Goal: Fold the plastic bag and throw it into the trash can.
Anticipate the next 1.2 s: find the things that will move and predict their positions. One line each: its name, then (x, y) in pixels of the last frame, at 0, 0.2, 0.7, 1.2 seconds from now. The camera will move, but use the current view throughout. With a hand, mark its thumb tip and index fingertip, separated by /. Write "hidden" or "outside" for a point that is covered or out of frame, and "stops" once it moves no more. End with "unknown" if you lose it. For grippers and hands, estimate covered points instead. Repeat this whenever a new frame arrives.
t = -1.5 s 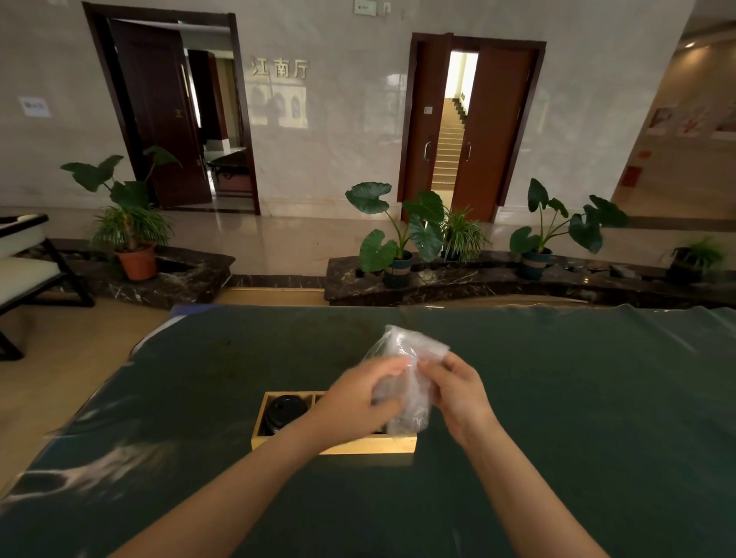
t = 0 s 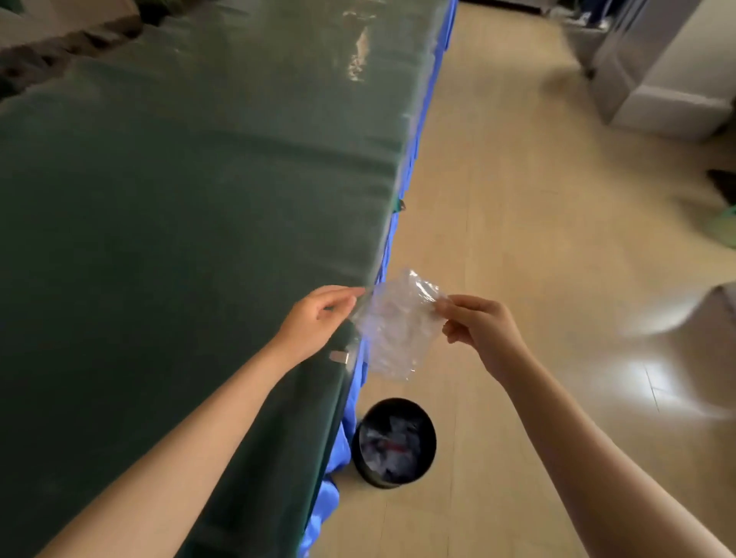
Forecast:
clear plastic bag: (398, 324) (436, 353) (418, 416) (394, 429)
left hand: (350, 302)/(361, 293) (342, 321)/(339, 290) (345, 329)/(339, 298) (346, 325)/(343, 296)
right hand: (436, 311)/(433, 309) (470, 344)/(468, 344) (434, 430)/(431, 418) (397, 452)/(404, 441)

